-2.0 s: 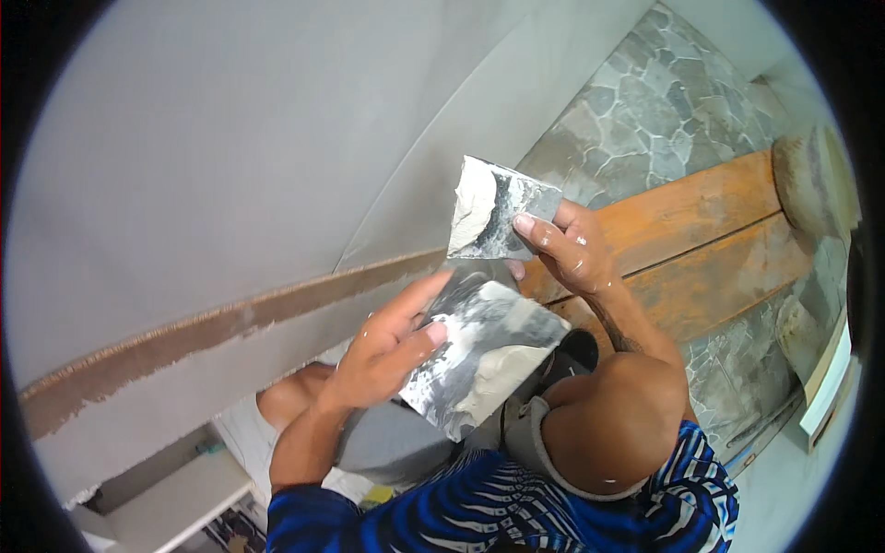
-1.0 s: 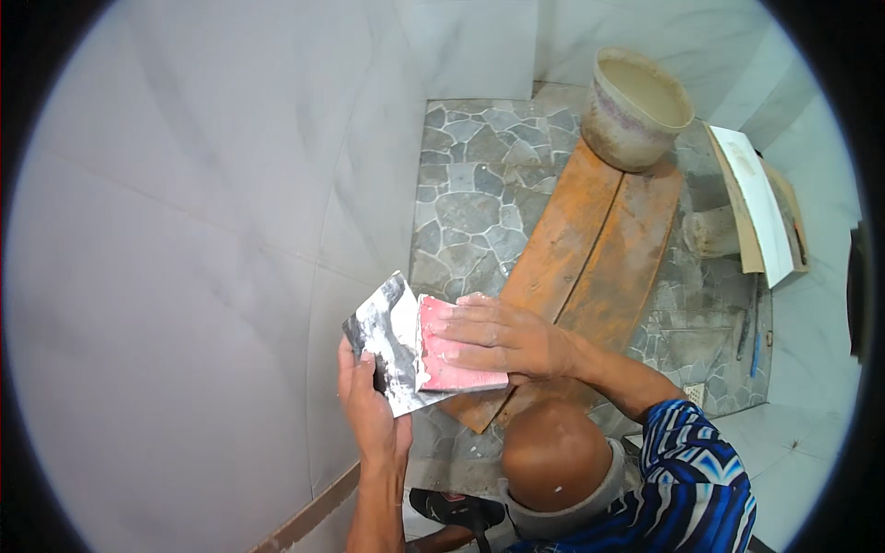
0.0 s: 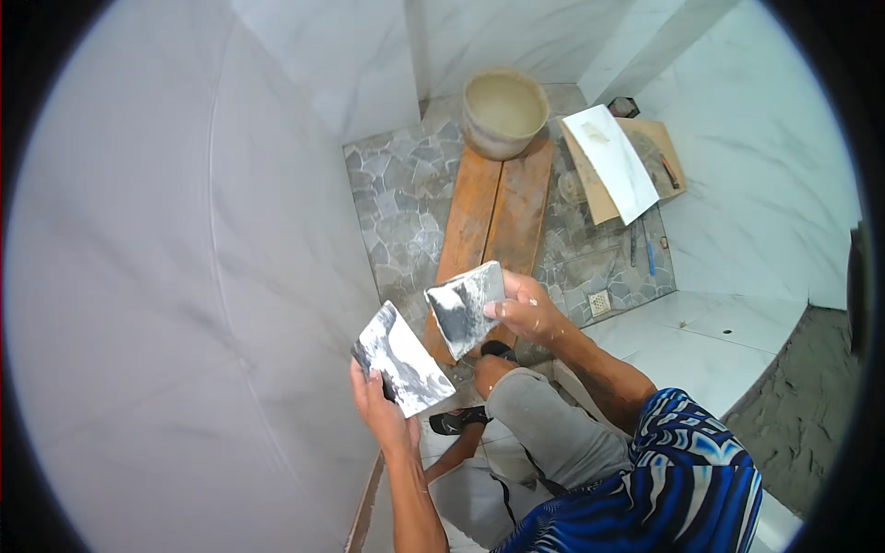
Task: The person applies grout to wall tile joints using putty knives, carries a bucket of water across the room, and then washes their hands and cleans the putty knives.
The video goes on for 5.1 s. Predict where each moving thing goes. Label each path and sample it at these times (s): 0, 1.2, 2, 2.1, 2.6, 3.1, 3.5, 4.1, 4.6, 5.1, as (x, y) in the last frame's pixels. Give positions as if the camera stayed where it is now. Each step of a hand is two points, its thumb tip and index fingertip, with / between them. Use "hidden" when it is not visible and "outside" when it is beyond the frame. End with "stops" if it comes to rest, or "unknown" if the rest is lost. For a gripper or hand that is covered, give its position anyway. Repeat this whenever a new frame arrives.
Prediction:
large metal putty scraper: (401, 359) hidden hidden hidden hidden hidden hidden hidden hidden (750, 49)
small pink-backed putty scraper: (466, 308) hidden hidden hidden hidden hidden hidden hidden hidden (795, 133)

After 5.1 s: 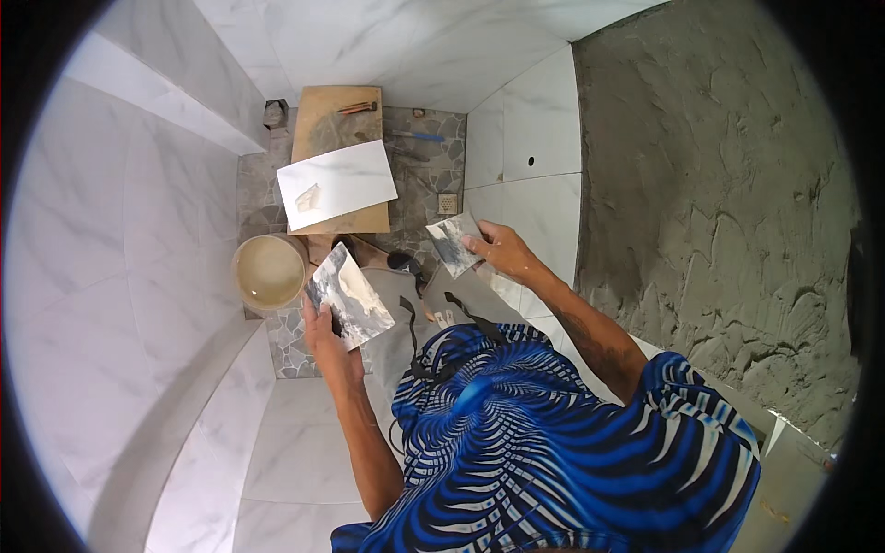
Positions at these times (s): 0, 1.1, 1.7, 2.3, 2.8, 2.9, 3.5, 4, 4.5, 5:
large metal putty scraper: (348, 296) (224, 174) (227, 124) (235, 116) (240, 122) (246, 117) (263, 150) (260, 151) (257, 147) (253, 144)
small pink-backed putty scraper: (456, 243) (397, 183) (424, 142) (438, 131) (418, 139) (423, 127) (414, 174) (404, 177) (398, 171) (397, 174)
left hand: (323, 307)/(313, 283) (194, 178)/(205, 152) (197, 127)/(213, 104) (194, 112)/(208, 98) (206, 119)/(219, 102) (214, 115)/(228, 96) (234, 145)/(244, 128) (233, 146)/(246, 126) (230, 142)/(243, 121) (225, 138)/(241, 117)
right hand: (464, 239)/(465, 242) (405, 180)/(414, 190) (433, 143)/(437, 164) (452, 127)/(456, 153) (436, 134)/(449, 155) (439, 126)/(444, 139) (422, 173)/(423, 180) (415, 178)/(417, 189) (410, 167)/(413, 181) (408, 171)/(414, 189)

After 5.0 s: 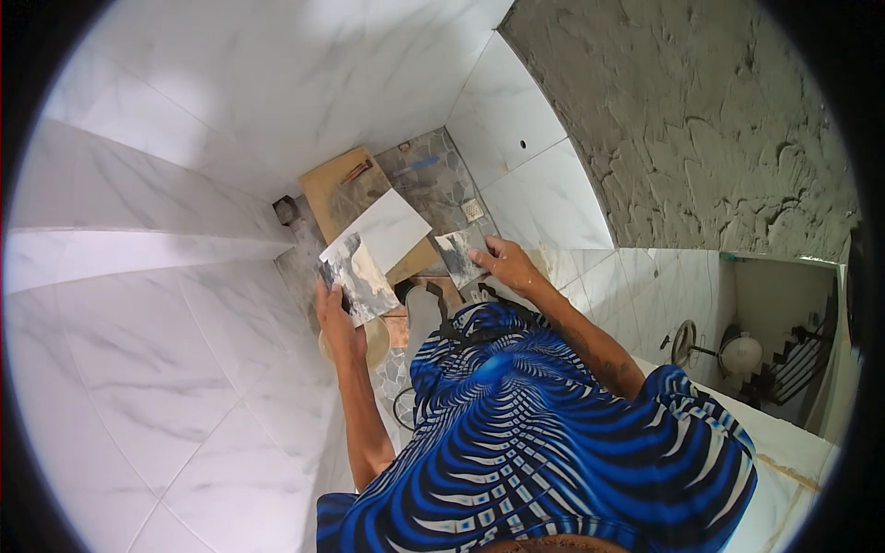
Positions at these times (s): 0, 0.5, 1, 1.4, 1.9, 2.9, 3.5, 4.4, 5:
large metal putty scraper: (358, 279) (358, 279) (351, 275) (351, 286) (349, 286) (298, 323) (330, 320) (270, 291) (299, 299)
small pink-backed putty scraper: (463, 256) (463, 256) (459, 248) (458, 259) (458, 260) (435, 266) (329, 282) (303, 288) (336, 262)
left hand: (337, 286)/(333, 264) (338, 289)/(331, 267) (332, 285)/(325, 266) (331, 296)/(324, 275) (329, 298)/(321, 279) (281, 337)/(270, 330) (308, 331)/(288, 321) (260, 305)/(245, 300) (295, 303)/(283, 306)
right hand: (471, 253)/(477, 259) (473, 257)/(477, 257) (468, 253)/(471, 255) (465, 259)/(465, 259) (463, 259)/(464, 263) (434, 274)/(432, 264) (343, 282)/(320, 277) (314, 272)/(293, 283) (335, 264)/(337, 258)

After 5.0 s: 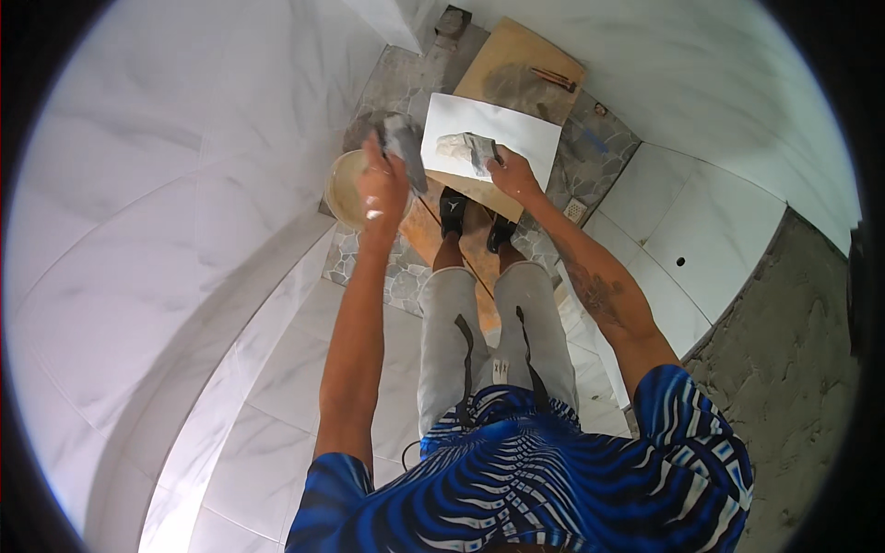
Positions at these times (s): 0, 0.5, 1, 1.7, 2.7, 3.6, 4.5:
large metal putty scraper: (400, 147) (471, 151) (467, 149) (449, 162) (462, 185) (465, 176) (465, 176)
small pink-backed putty scraper: (478, 153) (483, 152) (478, 154) (497, 155) stops
left hand: (394, 154)/(373, 134) (456, 155)/(449, 137) (457, 150)/(449, 135) (432, 159)/(433, 153) (446, 185)/(448, 185) (341, 200)/(319, 198) (342, 195)/(341, 197)
right hand: (485, 162)/(491, 156) (465, 152)/(471, 153) (465, 148)/(470, 150) (493, 146)/(499, 139) (491, 155)/(491, 155) (398, 205)/(406, 220) (401, 215)/(404, 220)

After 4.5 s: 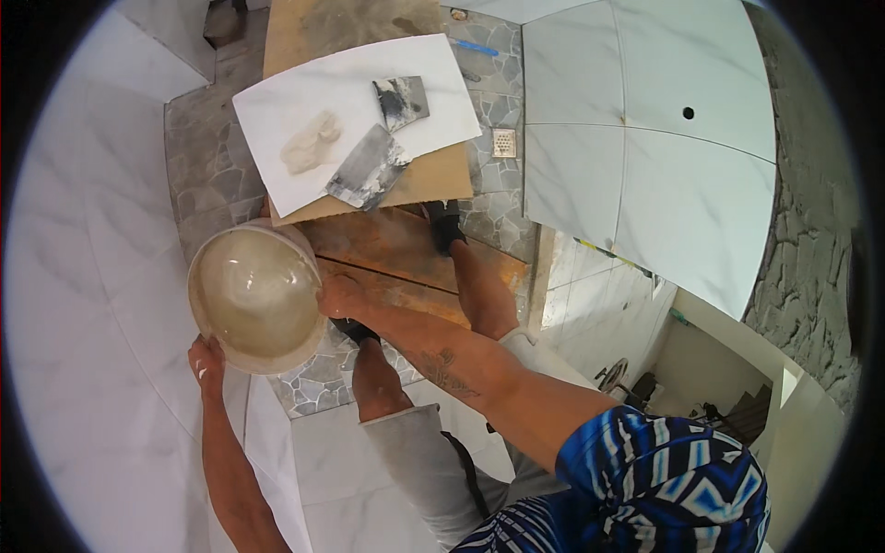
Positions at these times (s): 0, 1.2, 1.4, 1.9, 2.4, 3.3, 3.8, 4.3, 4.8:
beige bucket of water: (257, 297) (601, 469) (634, 441) (641, 384) (582, 333) (553, 327) (566, 331) (648, 377) (710, 389)
left hand: (210, 334)/(212, 337) (576, 540)/(557, 550) (642, 479)/(629, 487) (662, 376)/(655, 374) (600, 317)/(593, 312) (570, 305)/(563, 300) (578, 307)/(572, 303) (671, 357)/(668, 353) (725, 365)/(723, 362)
right hand: (316, 296)/(328, 300) (634, 462)/(625, 463) (647, 442)/(637, 446) (644, 412)/(636, 416) (583, 365)/(576, 368) (555, 361)/(550, 366) (573, 360)/(569, 368) (642, 406)/(638, 410) (705, 416)/(701, 421)

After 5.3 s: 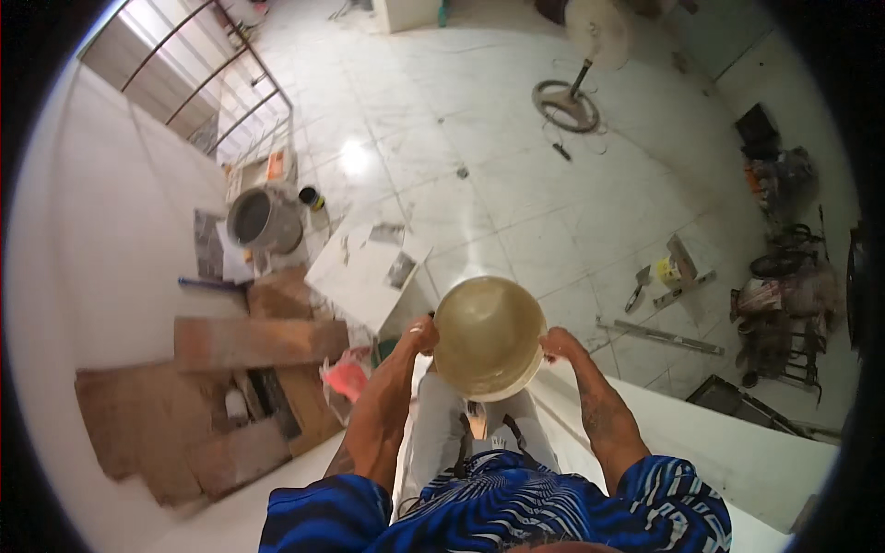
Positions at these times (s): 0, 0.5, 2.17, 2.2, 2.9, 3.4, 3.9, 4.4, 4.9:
beige bucket of water: (488, 337) (477, 213) (317, 141) (318, 143) (322, 164) stops
left hand: (431, 340)/(426, 340) (424, 180)/(420, 185) (296, 148)/(298, 150) (296, 150)/(298, 151) (304, 171)/(308, 174) (295, 151)/(292, 155) (247, 55)/(251, 54) outside outside
right hand: (541, 338)/(550, 354) (517, 190)/(522, 203) (307, 107)/(309, 108) (305, 111)/(308, 110) (305, 137)/(310, 133) (302, 117)/(299, 119) (268, 52)/(267, 60) (309, 10)/(323, 12) outside/(474, 6)

